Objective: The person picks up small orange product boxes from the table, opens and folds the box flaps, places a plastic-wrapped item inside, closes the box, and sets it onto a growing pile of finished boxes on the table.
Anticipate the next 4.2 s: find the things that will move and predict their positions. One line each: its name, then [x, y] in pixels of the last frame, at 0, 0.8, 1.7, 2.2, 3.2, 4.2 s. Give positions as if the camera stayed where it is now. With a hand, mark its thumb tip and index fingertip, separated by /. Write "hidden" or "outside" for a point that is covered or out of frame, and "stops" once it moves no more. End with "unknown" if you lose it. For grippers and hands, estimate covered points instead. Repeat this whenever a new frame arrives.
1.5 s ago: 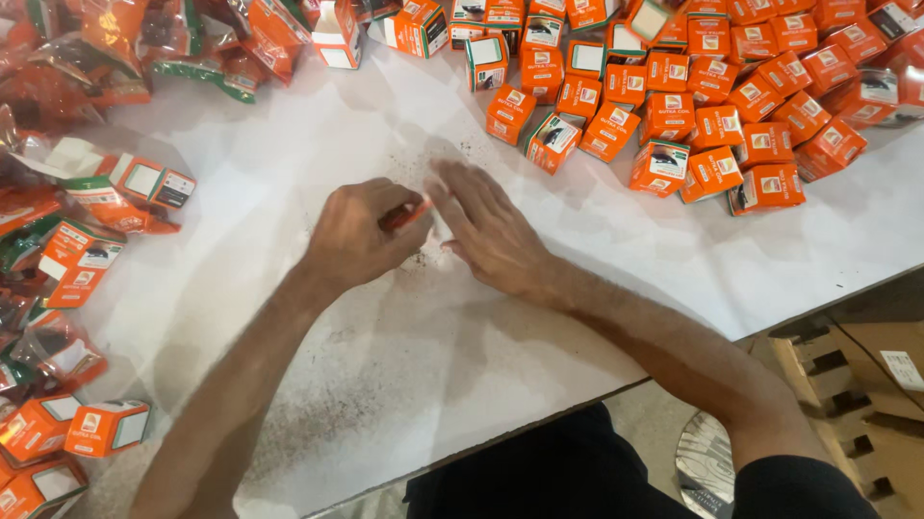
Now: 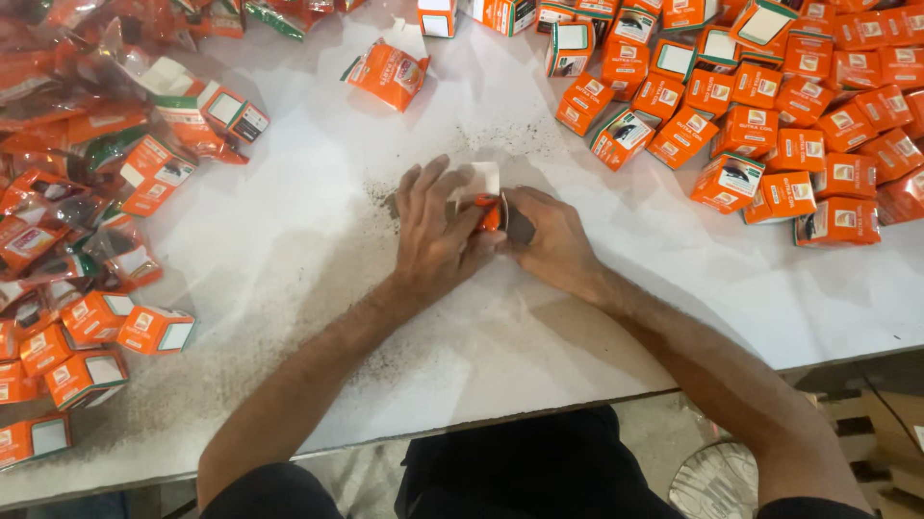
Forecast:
small orange product box: [488, 209] [476, 209] [485, 215] [506, 183] hidden hidden
small orange product box: hidden hidden hidden hidden [518, 179] [496, 201]
orange plastic-wrapped item: [488, 216] [469, 206] hidden hidden hidden hidden
orange plastic-wrapped item: [387, 75] [387, 75] [387, 75] [387, 75] [387, 75] [494, 197]
left hand: [502, 236]/[481, 210] [480, 211]/[477, 186] [479, 232]/[480, 207] [456, 213]/[467, 191] [485, 194]/[488, 177] [488, 215]/[489, 184]
right hand: [496, 243]/[493, 196] [488, 241]/[484, 192] [487, 241]/[507, 194] [510, 210]/[495, 170] [501, 212]/[501, 164] [491, 238]/[503, 183]

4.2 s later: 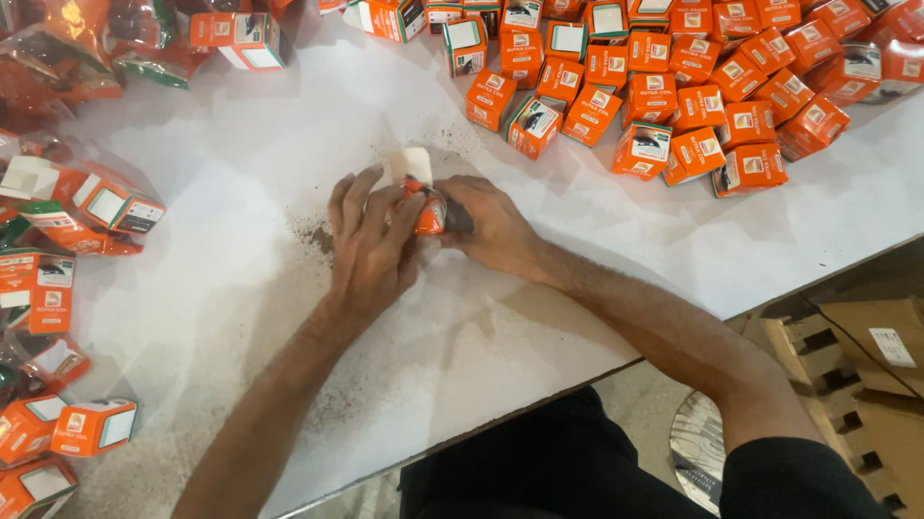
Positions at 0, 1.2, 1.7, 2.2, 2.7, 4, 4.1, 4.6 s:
small orange product box: [427, 211] [417, 219] [422, 216] [419, 228] hidden hidden hidden hidden
small orange product box: [390, 16] [390, 16] [390, 16] [390, 16] [396, 9] [453, 175] [453, 172] [458, 165]
orange plastic-wrapped item: hidden hidden hidden hidden hidden [359, 157] [348, 205] [344, 225]
bunch of orange plastic packets: hidden hidden hidden hidden hidden [317, 99] [306, 135] [308, 160]
left hand: [422, 226]/[415, 195] [406, 204]/[407, 205] [419, 232]/[413, 215] [410, 253]/[418, 237] [422, 18]/outside [372, 140]/[367, 65] [362, 181]/[358, 113] [147, 44]/[102, 34]
right hand: [432, 247]/[431, 190] [443, 240]/[424, 205] [434, 239]/[442, 204] [430, 247]/[412, 201] [441, 195]/[456, 127] [453, 213]/[468, 161] [458, 209]/[472, 157] [467, 195]/[483, 143]

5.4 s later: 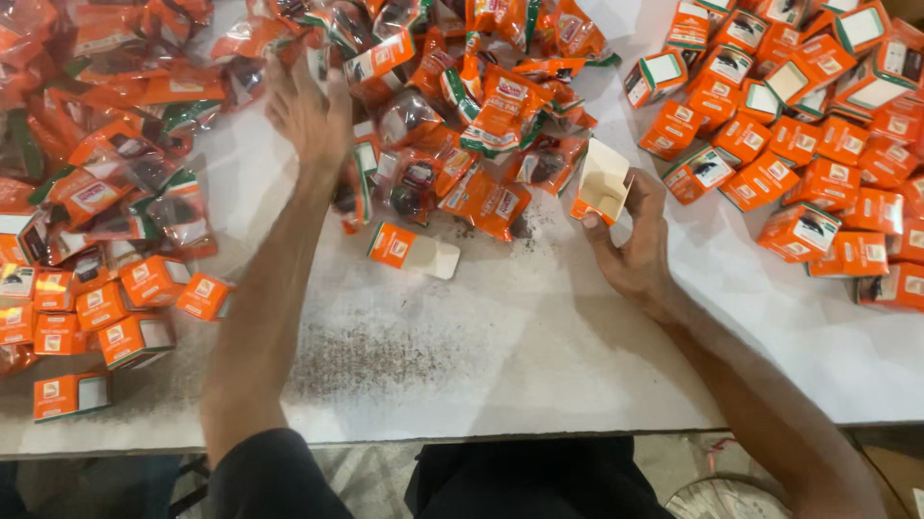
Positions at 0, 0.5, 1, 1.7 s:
small orange product box: [602, 186] [575, 257] [584, 274] [577, 272]
orange plastic-wrapped item: [487, 202] [501, 218] [558, 278] [562, 270]
left hand: [332, 71]/[293, 44] [485, 211]/[524, 185] [539, 286]/[548, 281] [550, 281]/[551, 250]
right hand: [584, 215]/[620, 173] [562, 277]/[573, 224] [554, 294]/[564, 242] [558, 297]/[562, 238]

